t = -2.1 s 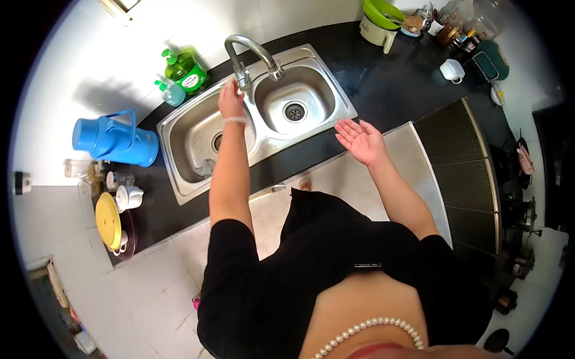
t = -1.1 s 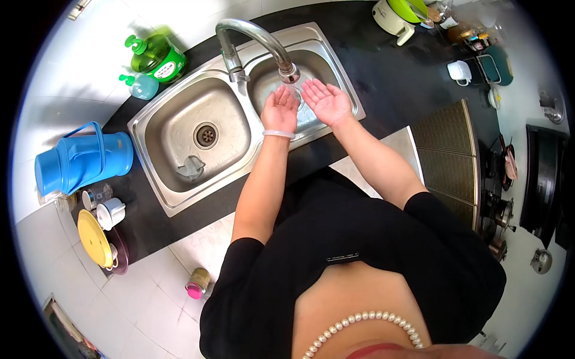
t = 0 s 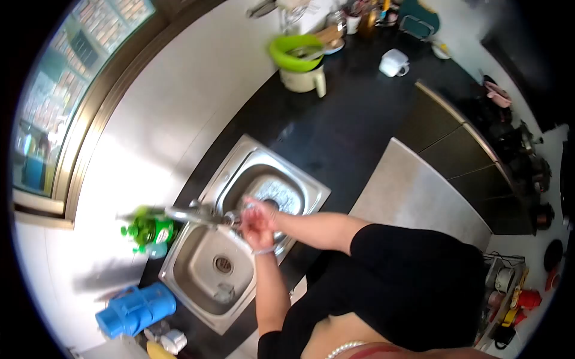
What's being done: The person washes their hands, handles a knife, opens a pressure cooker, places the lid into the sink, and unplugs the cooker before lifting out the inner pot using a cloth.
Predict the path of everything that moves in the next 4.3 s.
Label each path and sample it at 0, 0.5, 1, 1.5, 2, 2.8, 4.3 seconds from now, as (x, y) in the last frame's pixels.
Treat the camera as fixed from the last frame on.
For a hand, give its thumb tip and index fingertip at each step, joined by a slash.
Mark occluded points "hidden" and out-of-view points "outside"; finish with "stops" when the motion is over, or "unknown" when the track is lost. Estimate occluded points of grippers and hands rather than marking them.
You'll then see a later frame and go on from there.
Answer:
slim steel kitchen knife: (261, 10) (261, 10) (261, 10) (261, 10) (266, 6) outside (369, 61)
broad steel cleaver: (261, 5) (261, 5) (261, 5) (261, 5) (261, 5) (261, 5) outside
left hand: (244, 214)/(247, 212) (241, 209)/(250, 210) (223, 224)/(226, 225) (204, 220)/(210, 220) (223, 235)/(228, 234) (245, 312)/(242, 311) outside
right hand: (246, 196)/(248, 214) (250, 211)/(248, 218) (287, 204)/(285, 197) (269, 80)/(269, 85) (257, 10)/(256, 19) (241, 14)/(245, 15) (383, 97)/(377, 94)

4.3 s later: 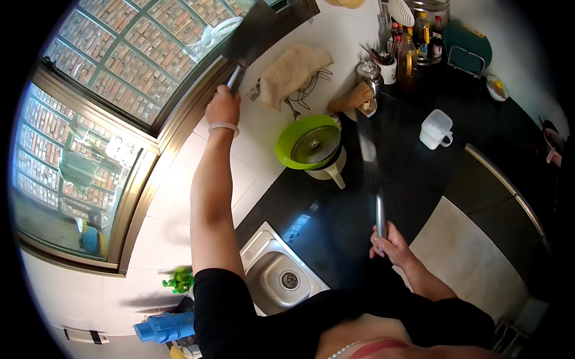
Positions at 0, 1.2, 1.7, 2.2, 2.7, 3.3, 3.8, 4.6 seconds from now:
slim steel kitchen knife: (374, 180) (260, 98) (257, 102) stops
broad steel cleaver: (249, 40) (211, 298) (235, 286) (232, 285) (232, 279) (351, 258) (446, 338) hidden
left hand: (237, 94)/(225, 94) (253, 325)/(251, 331) (267, 322)/(263, 329) (266, 320)/(262, 326) (268, 316)/(265, 322) (335, 305)/(334, 301) (404, 357)/(404, 354) (488, 347)/(485, 345)
right hand: (376, 239)/(374, 229) (236, 120)/(246, 123) (235, 117)/(244, 121) (235, 121)/(233, 124) (249, 141)/(247, 147) (328, 298)/(329, 292) outside/(408, 350) (502, 356)/(498, 356)

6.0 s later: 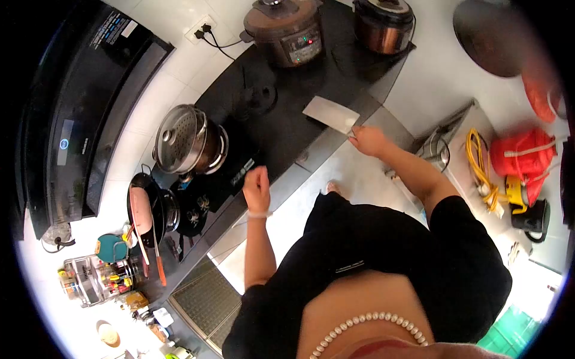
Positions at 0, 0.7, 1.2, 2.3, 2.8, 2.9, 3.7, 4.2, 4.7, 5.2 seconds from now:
broad steel cleaver: (333, 116) (313, 82) (314, 77) stops
left hand: (264, 172)/(264, 169) (284, 5)/(280, 1) outside outside outside outside (247, 4)/outside (254, 5)/(250, 3) (261, 3)/(253, 1) (261, 4)/(254, 2)
right hand: (351, 141)/(358, 134) (339, 88)/(339, 82) (334, 3)/(332, 6) (308, 3)/(306, 7) outside/(311, 6) stops

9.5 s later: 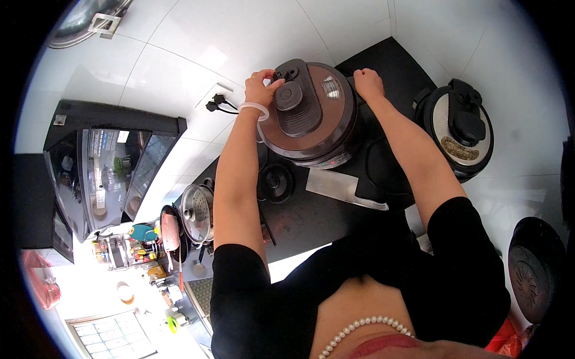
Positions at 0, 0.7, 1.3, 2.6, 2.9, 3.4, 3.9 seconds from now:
left hand: (281, 82)/(273, 74) (281, 82)/(273, 74) (278, 79)/(267, 75) (315, 97)/(305, 86) (305, 88)/(300, 86) (305, 88)/(299, 86) (298, 85)/(289, 82)

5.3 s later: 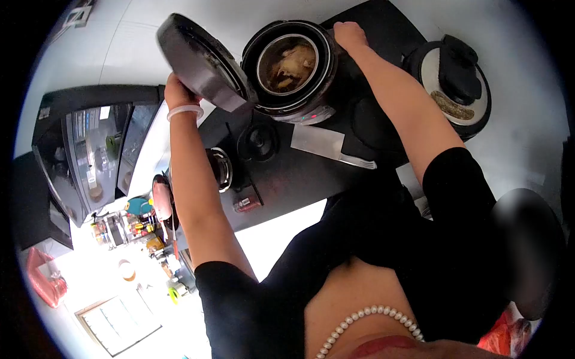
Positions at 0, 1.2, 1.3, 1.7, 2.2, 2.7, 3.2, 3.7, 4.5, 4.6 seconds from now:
brown pressure cooker lid: (207, 65) (209, 241) (210, 251) (223, 295) (223, 305) (211, 309) (192, 297) (183, 288) (200, 323) (200, 329)
left hand: (177, 67)/(187, 63) (200, 256)/(199, 239) (201, 268)/(199, 253) (216, 309)/(211, 299) (214, 317)/(212, 310) (206, 317)/(204, 311) (186, 305)/(185, 299) (177, 295)/(176, 291) (190, 327)/(192, 325) (190, 332)/(192, 330)
right hand: (340, 24)/(342, 27) (296, 219)/(295, 219) (282, 233)/(282, 232) (240, 277)/(242, 278) (201, 291)/(206, 293) (192, 299)/(196, 301) (180, 289)/(182, 290) (176, 282)/(178, 283) (183, 294)/(186, 294) (184, 291)/(188, 290)

